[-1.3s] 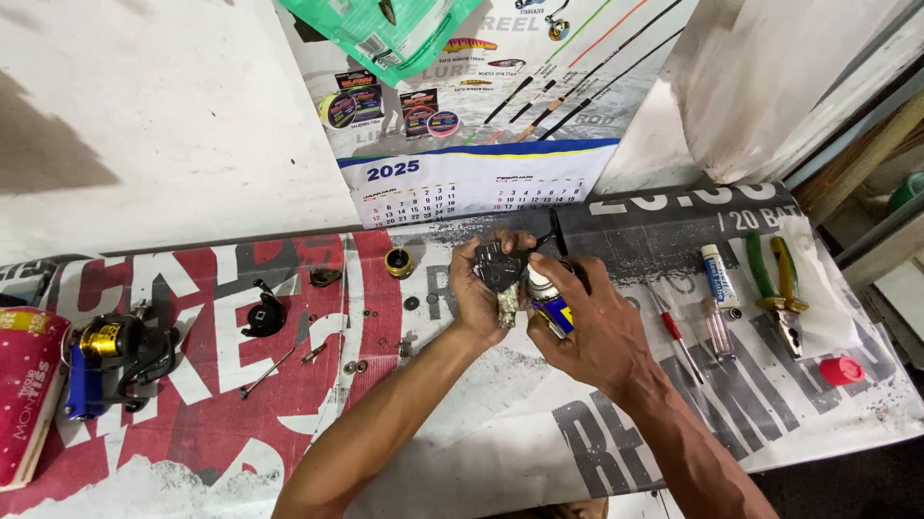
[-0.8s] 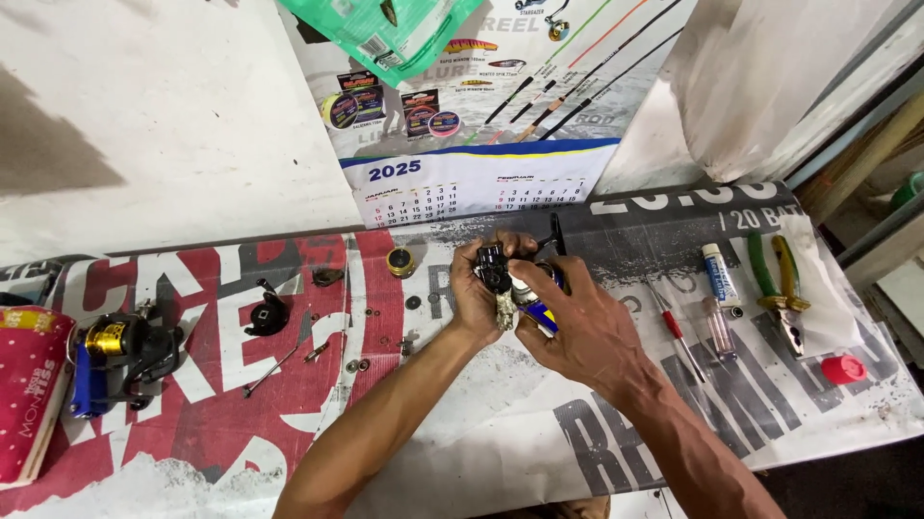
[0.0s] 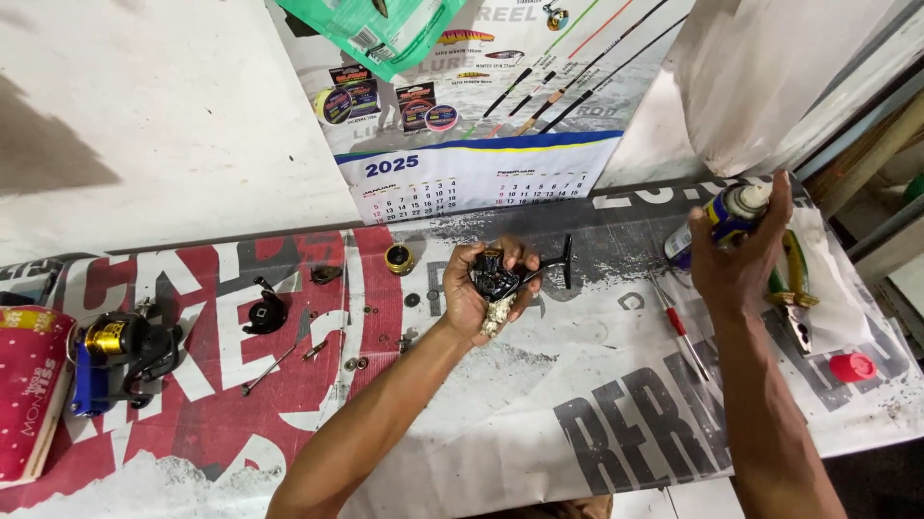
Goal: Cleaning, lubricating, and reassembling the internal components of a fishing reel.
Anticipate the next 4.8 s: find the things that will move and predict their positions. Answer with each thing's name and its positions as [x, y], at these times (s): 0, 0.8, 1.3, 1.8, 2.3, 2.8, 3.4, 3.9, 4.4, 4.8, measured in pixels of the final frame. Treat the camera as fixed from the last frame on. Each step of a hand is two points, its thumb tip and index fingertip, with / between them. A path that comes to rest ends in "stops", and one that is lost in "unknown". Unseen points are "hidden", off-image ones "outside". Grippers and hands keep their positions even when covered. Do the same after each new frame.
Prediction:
black fishing reel body: [495, 274] [455, 262] [450, 268] [453, 272] [456, 275] [452, 276] [456, 282] [533, 320] [488, 279] [363, 262]
crumpled soiled tissue: [497, 313] [479, 305] [480, 324] hidden hidden hidden hidden [519, 381] [500, 358] [254, 287]
left hand: [482, 245]/[506, 268] [447, 240]/[475, 254] [460, 238]/[481, 253] [453, 244]/[476, 259] [458, 241]/[479, 257] [455, 239]/[479, 258] [475, 245]/[489, 244] [522, 299]/[549, 296] [490, 295]/[517, 296] [254, 294]/[249, 249]
right hand: [699, 211]/[780, 176] [487, 341]/[489, 300] [483, 304]/[465, 292] [488, 300]/[481, 291] [487, 311]/[489, 306] [490, 304]/[485, 277] [485, 318]/[465, 289] [515, 359]/[518, 336] [517, 307]/[526, 280] [417, 279]/[415, 237]

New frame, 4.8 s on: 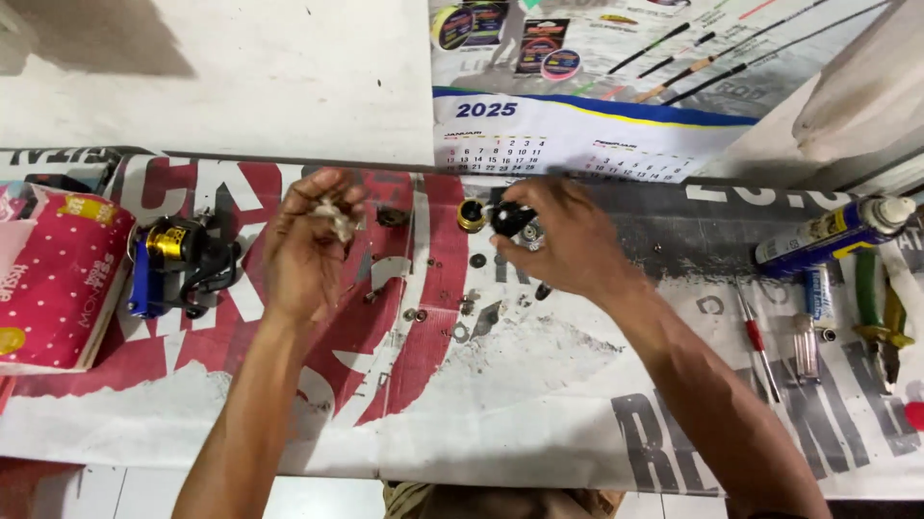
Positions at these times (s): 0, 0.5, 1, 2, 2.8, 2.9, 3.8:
black fishing reel body: [514, 222] [499, 221] [626, 240] [596, 252] [596, 252] [596, 252] hidden
crumpled soiled tissue: [335, 219] [405, 231] [398, 239] [377, 226] [446, 253] [450, 244] [490, 205]
small metal reel gear: [468, 303] [468, 303] [468, 303] [466, 305] [477, 266] [483, 253] [538, 191]
left hand: [334, 227]/[336, 177] [425, 239]/[431, 209] [383, 199]/[409, 199] [398, 217]/[405, 209] [464, 250]/[479, 245] [473, 244]/[486, 232] [522, 194]/[528, 180]
right hand: [500, 242]/[511, 197] [499, 250]/[500, 202] [589, 270]/[594, 219] [471, 316]/[464, 292] [487, 269]/[472, 249] [498, 255]/[482, 235] [556, 202]/[562, 187]

